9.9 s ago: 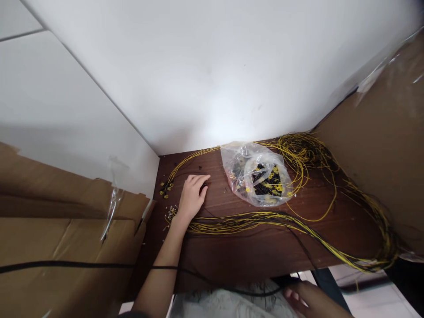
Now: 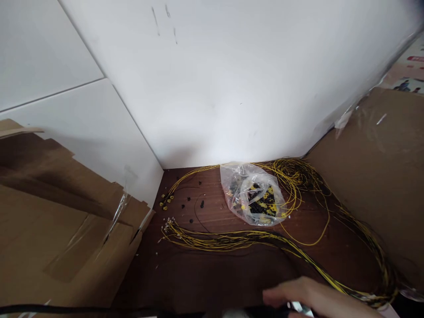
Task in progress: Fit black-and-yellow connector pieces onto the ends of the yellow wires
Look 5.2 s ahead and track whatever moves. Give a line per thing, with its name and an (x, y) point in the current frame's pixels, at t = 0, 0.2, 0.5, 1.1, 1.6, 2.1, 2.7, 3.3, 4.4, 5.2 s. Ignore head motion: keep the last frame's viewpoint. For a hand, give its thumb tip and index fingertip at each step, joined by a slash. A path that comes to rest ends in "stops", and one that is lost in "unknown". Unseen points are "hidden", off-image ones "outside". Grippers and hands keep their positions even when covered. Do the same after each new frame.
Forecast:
thin black wire: (198, 218) (198, 218) (198, 218) (217, 206) (222, 205) (213, 192) (210, 211) (205, 208) (209, 206) (211, 209)

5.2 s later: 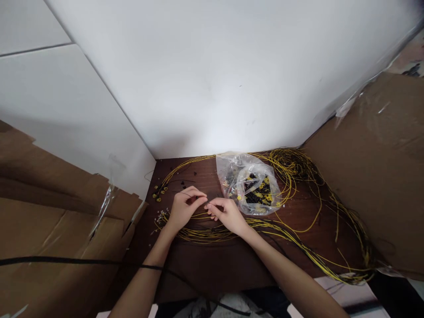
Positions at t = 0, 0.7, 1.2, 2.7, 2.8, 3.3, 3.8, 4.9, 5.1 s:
thin black wire: (206, 201) (203, 198) (202, 199) (119, 173) (118, 170) (113, 162) (114, 165) (186, 183) (187, 183)
left hand: (206, 197)/(207, 199) (200, 192)/(201, 200) (199, 191)/(200, 195) (207, 198)/(206, 205) (203, 194)/(203, 201) (187, 184)/(189, 186) (190, 186)/(192, 189) (194, 187)/(197, 185) (194, 187)/(197, 185)
right hand: (208, 206)/(205, 211) (207, 206)/(205, 212) (207, 207)/(206, 214) (208, 206)/(206, 213) (208, 206)/(206, 213) (210, 203)/(209, 207) (223, 191)/(221, 194) (252, 177)/(250, 178) (251, 183)/(248, 183)

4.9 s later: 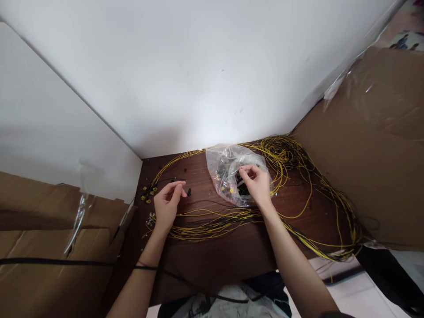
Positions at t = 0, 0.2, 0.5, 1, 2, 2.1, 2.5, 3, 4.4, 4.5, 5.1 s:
thin black wire: (174, 183) (174, 182) (175, 183) (175, 182) (175, 183) (175, 183) (194, 188) (198, 182) (198, 178) (198, 178) (195, 177)
small black connector piece: hidden hidden hidden hidden (241, 173) (241, 171) (216, 186) (203, 182) (205, 178) (204, 177) (200, 177)
left hand: (181, 186)/(185, 183) (181, 186)/(185, 183) (183, 187)/(186, 185) (183, 187)/(187, 185) (183, 187)/(187, 185) (183, 187)/(187, 185) (198, 194)/(199, 191) (206, 186)/(207, 182) (202, 181)/(206, 176) (202, 180)/(206, 176) (198, 180)/(201, 176)
right hand: (242, 170)/(240, 171) (241, 176)/(239, 176) (241, 177)/(237, 177) (245, 177)/(239, 175) (245, 175)/(241, 174) (244, 173)/(241, 171) (221, 184)/(218, 180) (213, 180)/(210, 178) (207, 179)/(203, 179) (207, 179)/(203, 178) (203, 178)/(200, 179)

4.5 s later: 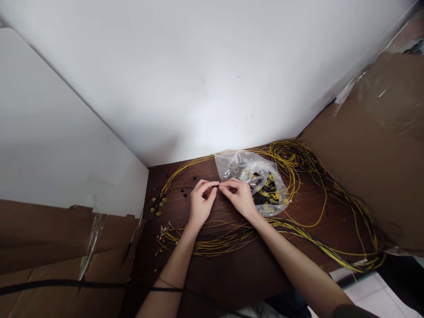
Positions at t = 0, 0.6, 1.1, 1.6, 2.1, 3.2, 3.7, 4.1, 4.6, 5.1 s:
right hand: (222, 187)/(217, 187) (219, 187)/(214, 188) (218, 187)/(213, 188) (220, 187)/(215, 185) (220, 189)/(217, 189) (222, 189)/(219, 184) (224, 188)/(221, 190) stops

